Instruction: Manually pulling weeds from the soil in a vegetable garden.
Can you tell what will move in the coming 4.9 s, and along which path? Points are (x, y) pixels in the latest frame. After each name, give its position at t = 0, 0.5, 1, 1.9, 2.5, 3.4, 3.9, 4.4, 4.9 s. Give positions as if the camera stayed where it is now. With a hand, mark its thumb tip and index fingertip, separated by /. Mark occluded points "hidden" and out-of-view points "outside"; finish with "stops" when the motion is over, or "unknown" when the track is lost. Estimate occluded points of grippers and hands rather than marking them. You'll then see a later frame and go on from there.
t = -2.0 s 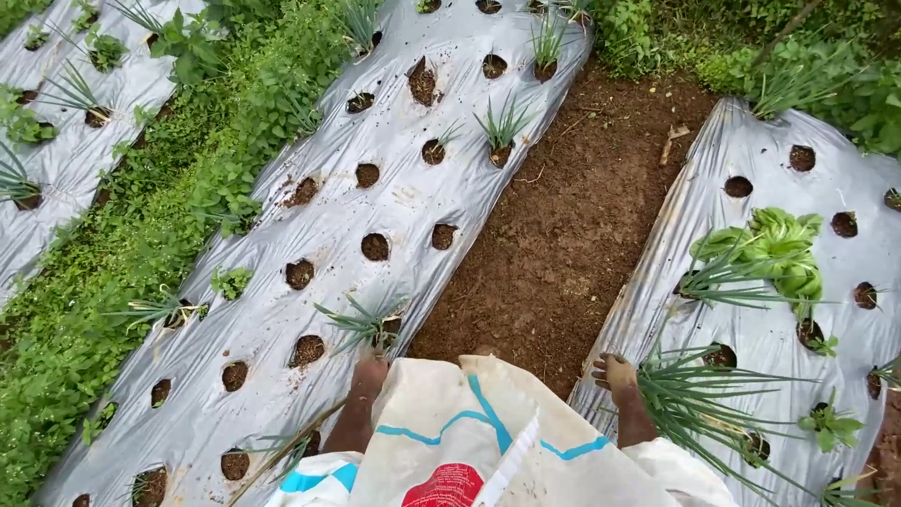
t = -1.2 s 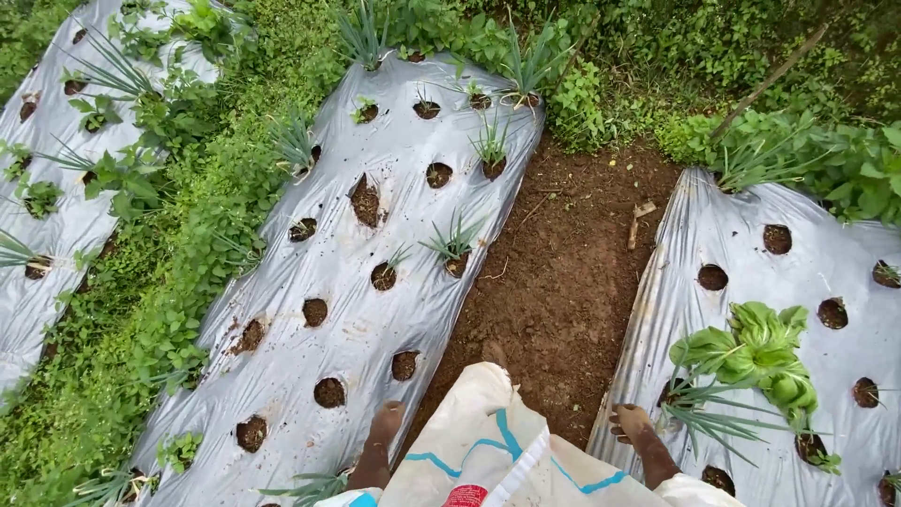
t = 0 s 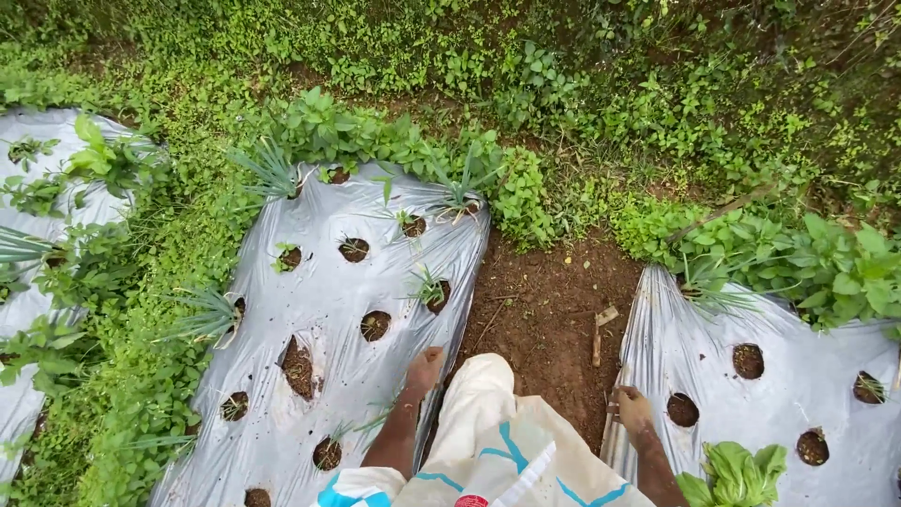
bunch of green weeds with roots: hidden hidden hidden (555, 208) (555, 208) (531, 198) (556, 205) stops
left hand: (440, 352)/(441, 351) (460, 259)/(461, 259) (529, 215)/(526, 216) (542, 190)/(541, 182) (551, 224)/(551, 211) (520, 212)/(523, 204) (550, 227)/(556, 219) (568, 232)/(567, 213) (560, 208)/(559, 211)
right hand: (616, 391)/(609, 389) (616, 317)/(612, 321) (584, 234)/(580, 239) (589, 213)/(583, 218) (565, 226)/(572, 223) (569, 225)/(566, 230) (608, 216)/(601, 218) (590, 214)/(586, 216) (586, 236)/(592, 232)

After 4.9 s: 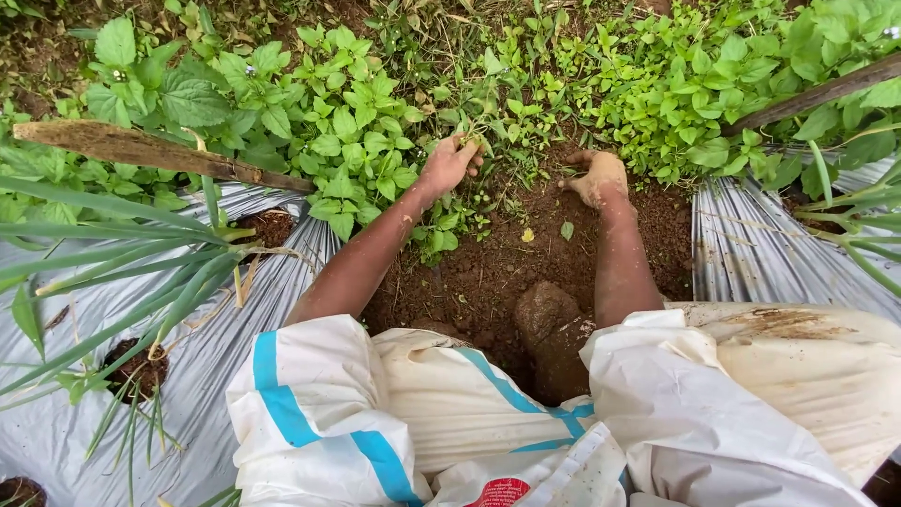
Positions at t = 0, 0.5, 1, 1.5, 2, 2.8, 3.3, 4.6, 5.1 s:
bunch of green weeds with roots: (472, 127) (469, 132) (474, 136) (457, 128) (456, 129) (447, 134) (456, 131) stops
left hand: (479, 145)/(480, 148) (485, 148)/(474, 151) (487, 144)/(494, 158) (453, 133)/(455, 153) (461, 136)/(460, 153) (458, 139)/(454, 155) (465, 138)/(459, 150) (457, 134)/(465, 153) (469, 138)/(462, 152)
right hand: (558, 173)/(566, 158) (561, 171)/(568, 169) (484, 176)/(488, 164) (544, 175)/(552, 161) (528, 180)/(536, 168) (544, 153)/(553, 154) (522, 165)/(537, 160) (525, 185)/(530, 167) (517, 197)/(522, 182)

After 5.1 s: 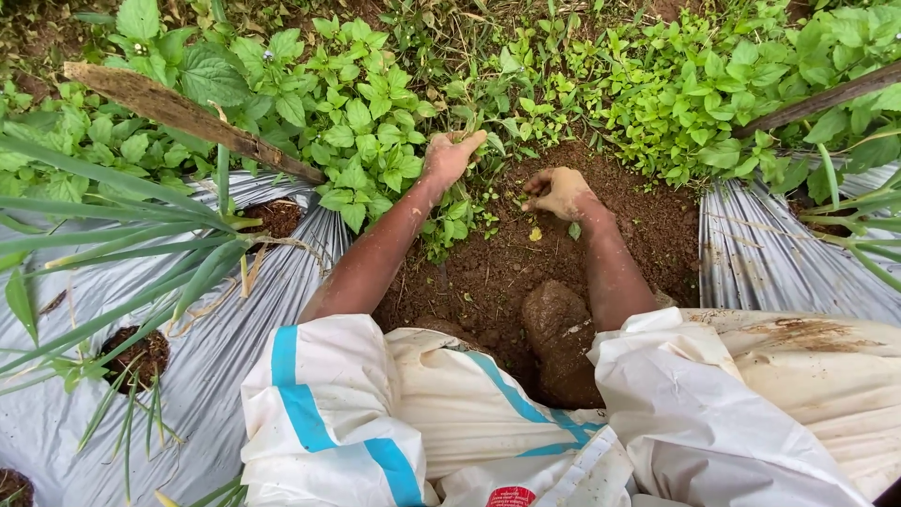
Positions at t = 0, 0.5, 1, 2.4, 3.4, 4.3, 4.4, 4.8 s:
bunch of green weeds with roots: (467, 125) (468, 128) (463, 127) (461, 127) (496, 106) (423, 9) (410, 11) (501, 98)
left hand: (485, 136)/(477, 151) (481, 144)/(463, 143) (477, 134)/(478, 147) (472, 134)/(467, 148) (494, 83)/(512, 102) outside/(447, 3) (426, 1)/(419, 7) (510, 93)/(484, 80)
right hand: (529, 197)/(534, 182) (530, 176)/(536, 166) (550, 168)/(553, 162) (542, 167)/(540, 165) (521, 150)/(522, 137) (490, 141)/(483, 143) (503, 130)/(494, 136) (522, 105)/(520, 107)

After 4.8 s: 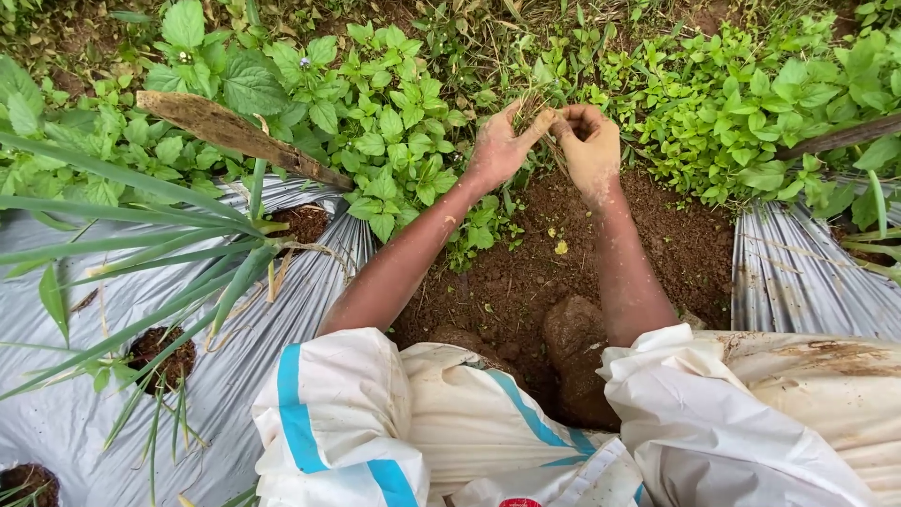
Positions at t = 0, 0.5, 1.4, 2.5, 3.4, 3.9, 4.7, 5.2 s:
bunch of green weeds with roots: (532, 113) (441, 122) (470, 135) (471, 135) (477, 137) (507, 141) (495, 137) (494, 139)
left hand: (544, 110)/(515, 94) (455, 111)/(446, 128) (483, 142)/(473, 147) (494, 138)/(485, 143) (494, 143)/(484, 147) (525, 142)/(513, 151) (496, 150)/(489, 153) (494, 155)/(480, 153)
right hand: (554, 121)/(551, 123) (533, 171)/(550, 156) (531, 185)/(536, 165) (628, 134)/(616, 146) (599, 151)/(597, 160) (530, 162)/(526, 178) (569, 153)/(595, 136) (596, 144)/(599, 146)

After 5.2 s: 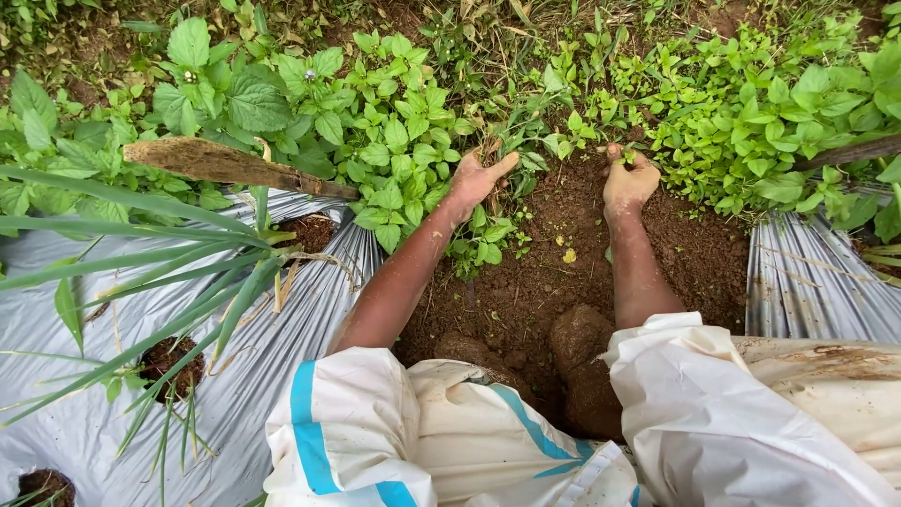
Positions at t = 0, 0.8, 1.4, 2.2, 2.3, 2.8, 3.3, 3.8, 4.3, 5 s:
bunch of green weeds with roots: (503, 144) (499, 154) (501, 155) (494, 154) (492, 153) (494, 154) (510, 148) (511, 163) (486, 160) (495, 155)
left hand: (502, 160)/(488, 158) (505, 169)/(484, 169) (503, 171)/(489, 171) (507, 169)/(480, 170) (508, 168)/(480, 170) (506, 166)/(481, 170) (514, 157)/(499, 168) (532, 175)/(517, 167) (495, 154)/(461, 165) (507, 166)/(482, 165)
right hand: (607, 149)/(609, 151) (575, 160)/(582, 155) (566, 151)/(569, 143) (563, 124)/(563, 133) (565, 124)/(563, 134) (604, 158)/(595, 167) (598, 149)/(589, 138) (508, 184)/(507, 171) (567, 160)/(565, 159) (626, 135)/(623, 138)

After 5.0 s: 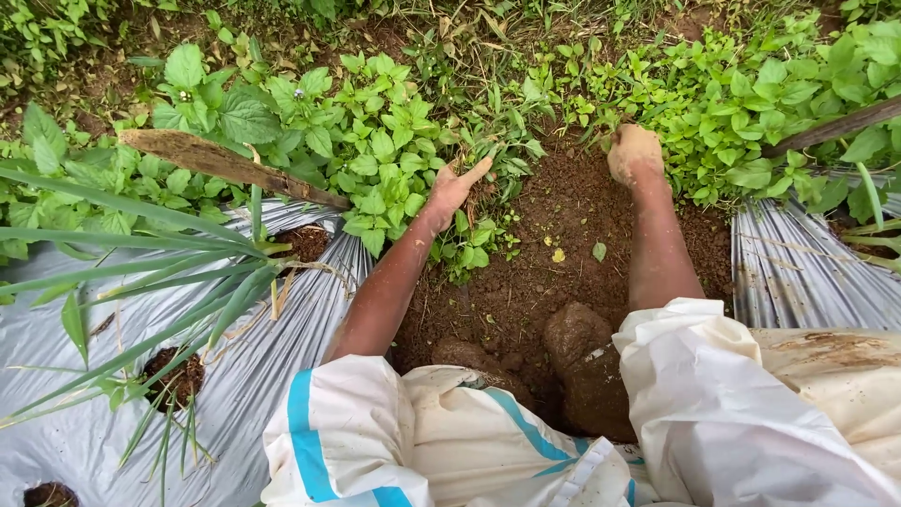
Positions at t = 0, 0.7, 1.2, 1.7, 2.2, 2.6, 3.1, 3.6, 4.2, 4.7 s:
left hand: (489, 166)/(468, 168) (497, 176)/(480, 180) (495, 177)/(478, 184) (491, 182)/(474, 189) (487, 181)/(476, 186) (486, 181)/(474, 188) (489, 180)/(476, 188) (491, 177)/(477, 185) (495, 177)/(483, 181) (495, 169)/(480, 192)
right hand: (604, 134)/(602, 137) (599, 129)/(605, 137) (589, 140)/(595, 129) (600, 134)/(607, 136) (592, 134)/(607, 136) (593, 127)/(607, 140) (591, 136)/(606, 145) (597, 151)/(610, 159) (567, 139)/(583, 140) (614, 103)/(603, 115)

